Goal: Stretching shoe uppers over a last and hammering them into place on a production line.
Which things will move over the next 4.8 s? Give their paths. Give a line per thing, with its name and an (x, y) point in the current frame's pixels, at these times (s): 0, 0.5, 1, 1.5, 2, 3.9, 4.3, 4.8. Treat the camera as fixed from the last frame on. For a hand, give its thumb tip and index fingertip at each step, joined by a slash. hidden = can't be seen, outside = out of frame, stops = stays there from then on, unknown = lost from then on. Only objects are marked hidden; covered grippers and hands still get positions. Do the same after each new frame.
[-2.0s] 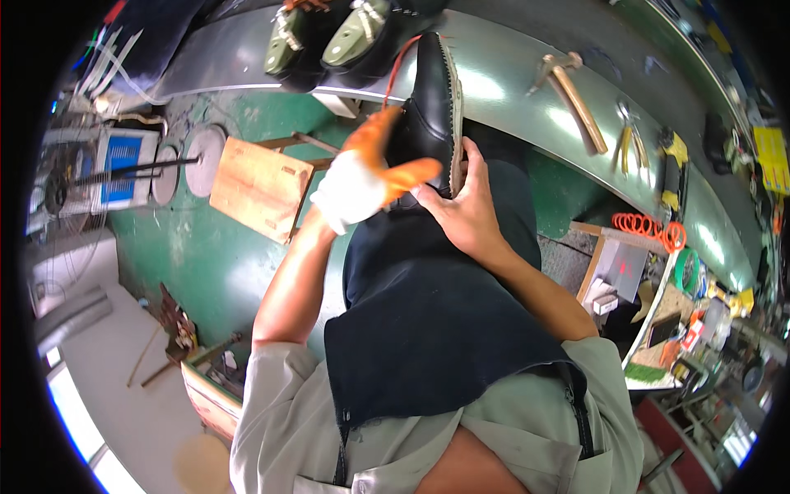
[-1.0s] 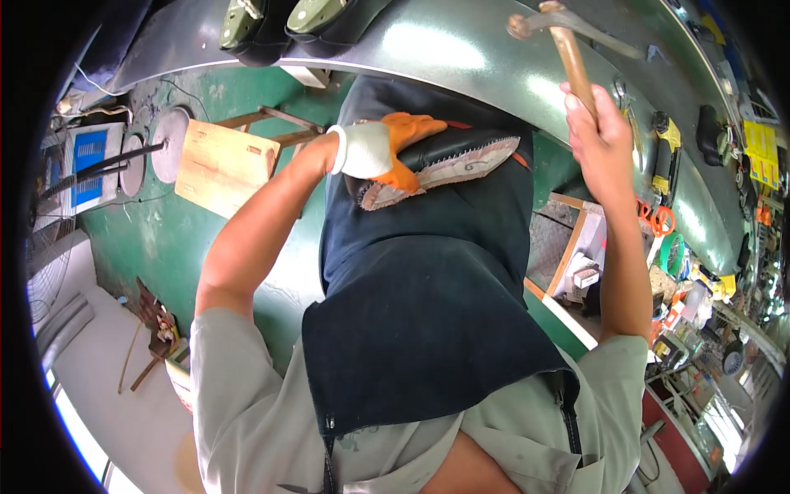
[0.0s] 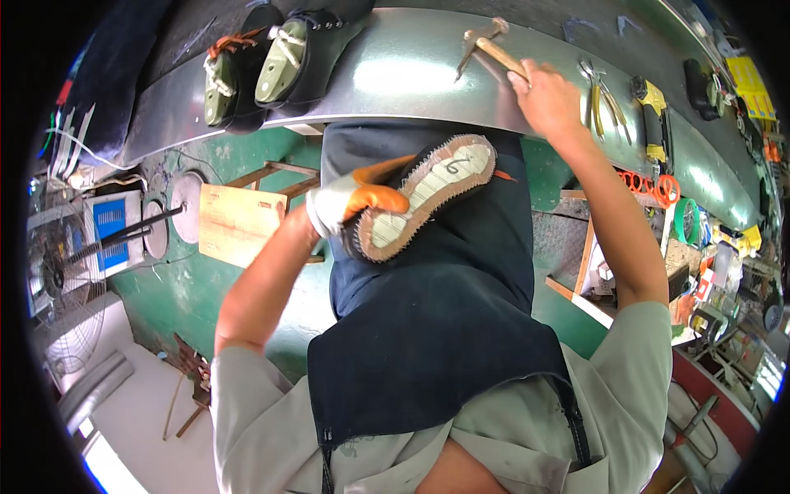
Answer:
wooden-handled hammer: (500, 57) (507, 74) stops
yellow-handled lasting pliers: (601, 99) (590, 84) (478, 220) (462, 221) (462, 211) (488, 202) (459, 170) (485, 206)
left hand: (400, 203)/(417, 163) (414, 183)/(423, 174) (416, 174)/(431, 169) (406, 170)/(427, 179) (402, 177)/(421, 185) (436, 179)/(428, 178) (437, 192)/(417, 176) (436, 193)/(412, 179)
right hand: (514, 76)/(528, 62) (594, 110)/(606, 96) (493, 243)/(505, 243) (471, 244)/(484, 240) (474, 228)/(475, 244) (494, 230)/(507, 241) (474, 193)/(481, 194) (492, 231)/(505, 234)

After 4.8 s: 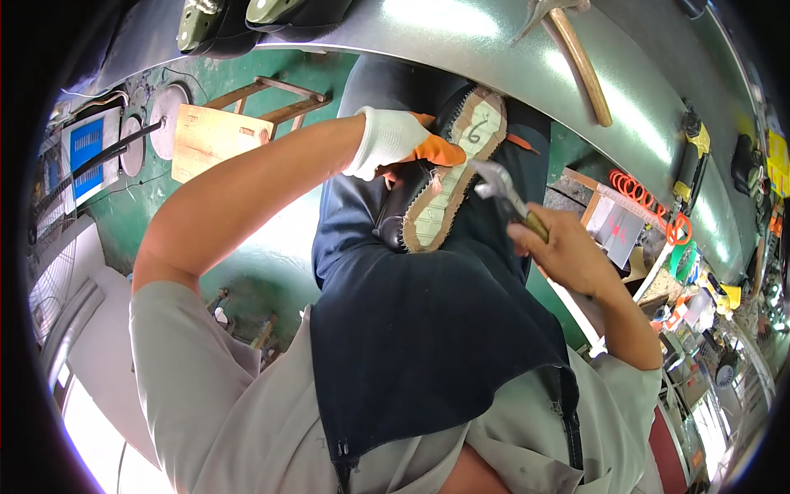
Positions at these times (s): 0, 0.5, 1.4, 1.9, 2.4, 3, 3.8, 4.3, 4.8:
black boot with orange laces: (447, 175) (449, 176) (448, 172) (450, 169) (440, 169) (522, 124) (524, 74) (662, 96) (711, 76)
yellow-handled lasting pliers: (512, 201) (492, 219) (507, 164) (466, 192) (615, 88) (650, 120) stops
left hand: (457, 164)/(428, 134) (457, 160)/(436, 132) (458, 214)/(427, 128) (439, 219)/(419, 116) (448, 157)/(450, 144) (454, 171)/(490, 75) (449, 22)/(547, 51) (482, 63)/(484, 5) (431, 27)/outside
right hand: (509, 228)/(521, 232) (496, 237)/(503, 252) (490, 208)/(501, 203) (473, 208)/(484, 200) (606, 107)/(617, 109) (575, 150)/(584, 119) (429, 210)/(552, 120) (697, 127)/(657, 87) (706, 79)/(707, 94)

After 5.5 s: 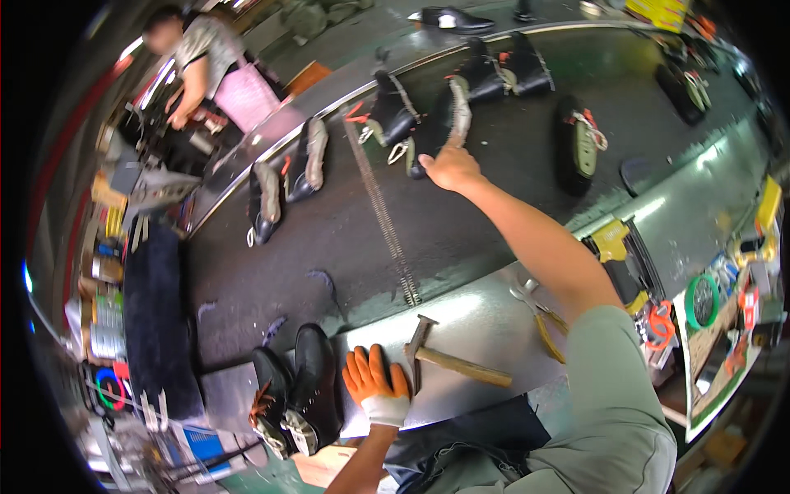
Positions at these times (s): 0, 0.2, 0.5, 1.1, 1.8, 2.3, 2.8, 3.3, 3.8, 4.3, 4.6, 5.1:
wooden-handled hammer: (454, 363) (454, 363) (454, 363) (454, 363) (443, 356) (452, 471) (458, 460) (425, 461) (421, 435) (420, 438) (424, 433) (464, 461)
black boot with orange laces: (438, 127) (449, 123) (448, 155) (378, 470) (426, 451) stops
left hand: (395, 368)/(376, 348) (397, 365)/(379, 345) (397, 362)/(377, 345) (328, 489)/(317, 458) (414, 476)/(408, 445) (414, 470)/(408, 435) (408, 477)/(404, 440) (423, 466)/(412, 429) (421, 472)/(411, 435) (421, 466)/(413, 429) (416, 468)/(414, 431) (416, 472)/(419, 431)
right hand: (425, 157)/(463, 142) (431, 139)/(479, 135) (436, 156)/(451, 163) (460, 460)/(421, 460) (464, 370)/(469, 355) (470, 482)/(475, 474) (483, 468)/(484, 460) (447, 474)/(457, 463) (443, 456)/(470, 445) (435, 462)/(461, 450) (438, 467)/(458, 454) (476, 469)/(488, 457)

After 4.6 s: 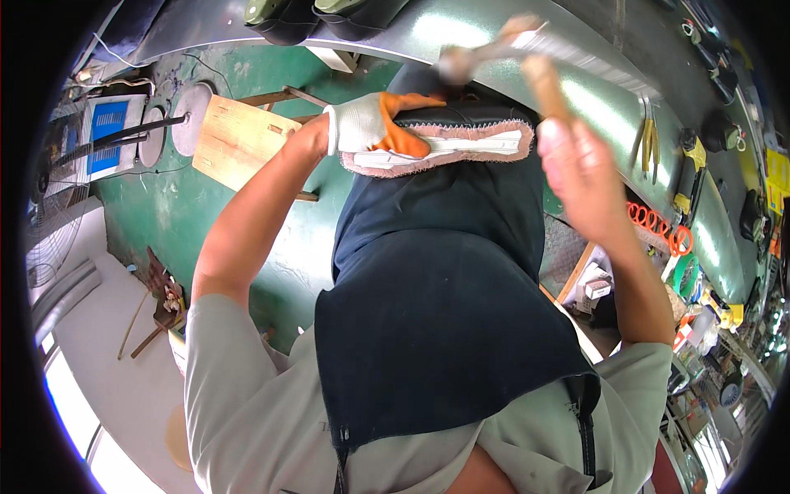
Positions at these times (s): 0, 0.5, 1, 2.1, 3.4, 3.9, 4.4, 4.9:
wooden-handled hammer: (543, 84) (494, 182) (544, 200) (634, 103) stops
black boot with orange laces: (444, 133) (445, 135) (461, 139) (493, 78) (478, 77) (467, 136) (496, 170) (497, 156)
left hand: (420, 154)/(440, 112) (421, 157)/(438, 119) (437, 165)/(436, 101) (429, 112)/(457, 44) (471, 178)/(468, 125) (429, 9)/(481, 8) (530, 64)/(543, 94) (424, 40)/(537, 52)
right hand: (532, 135)/(538, 149) (510, 200)/(530, 194) (544, 221)/(549, 211) (545, 71)/(477, 62) (434, 176)/(507, 110) (471, 247)/(531, 151) (461, 268)/(530, 182) (548, 211)/(512, 163)

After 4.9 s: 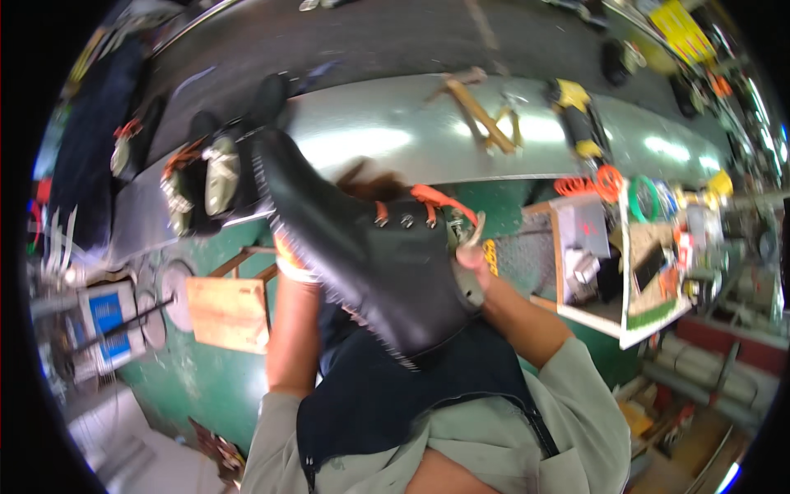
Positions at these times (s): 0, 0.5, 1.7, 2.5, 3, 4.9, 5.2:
black boot with orange laces: (370, 253) (343, 229) (362, 224) (361, 223) (364, 222) (636, 74) (636, 70)
yellow and black nail gun: (578, 119) (583, 110) (459, 207) (458, 204) (449, 206) (594, 127) (594, 127)
left hand: (266, 220)/(347, 162) (377, 226)/(348, 212) (392, 237)/(359, 186) (392, 235)/(358, 185) (393, 239)/(359, 185) (393, 130)/(378, 101) (388, 133)/(373, 104)
right hand: (444, 263)/(407, 239) (584, 132)/(596, 115) (472, 245)/(466, 213) (472, 237)/(460, 197) (460, 239)/(453, 208) (625, 86)/(645, 88) (571, 49)/(581, 54)

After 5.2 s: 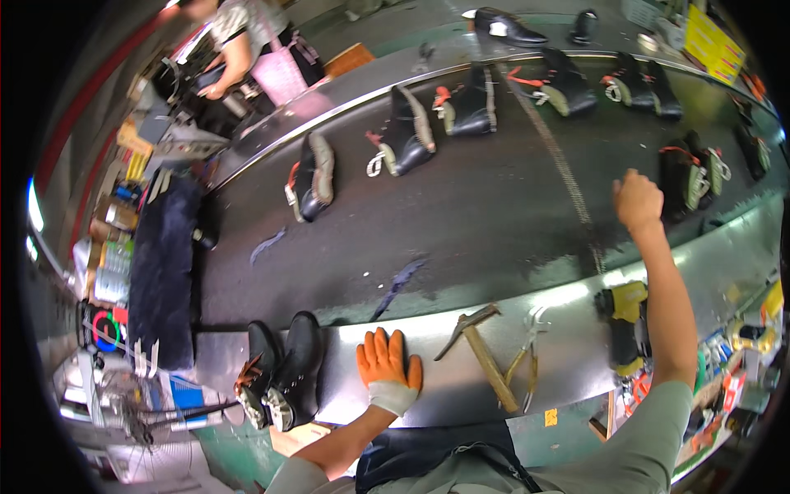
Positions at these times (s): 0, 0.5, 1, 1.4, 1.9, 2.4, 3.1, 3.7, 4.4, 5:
black boot with orange laces: (469, 105) (476, 97) (485, 105) stops
black boot with orange laces: (563, 84) (563, 84) (580, 83) (565, 93) stops
black boot with orange laces: (406, 132) (406, 132) (406, 132) (411, 130) (395, 144) stops
black boot with white cord: (296, 370) (296, 370) (296, 370) (296, 370) (296, 370) (296, 370) (309, 361) (317, 368) (314, 401) (301, 321)
left hand: (413, 360)/(396, 335) (414, 361)/(399, 337) (415, 367)/(399, 340) (408, 362)/(393, 336) (419, 355)/(399, 332) (423, 379)/(406, 361) (319, 419)/(284, 407) (338, 411)/(300, 388) (238, 436)/(235, 413) (242, 296)/(238, 274)
right hand: (614, 186)/(626, 185) (457, 146)/(478, 121) (576, 109)/(598, 102) (423, 178)/(436, 150) (384, 222)/(394, 199) (380, 359)/(378, 333) (296, 389)/(312, 384) (310, 398)/(327, 373) (311, 411)/(287, 412) (367, 401)/(375, 388)

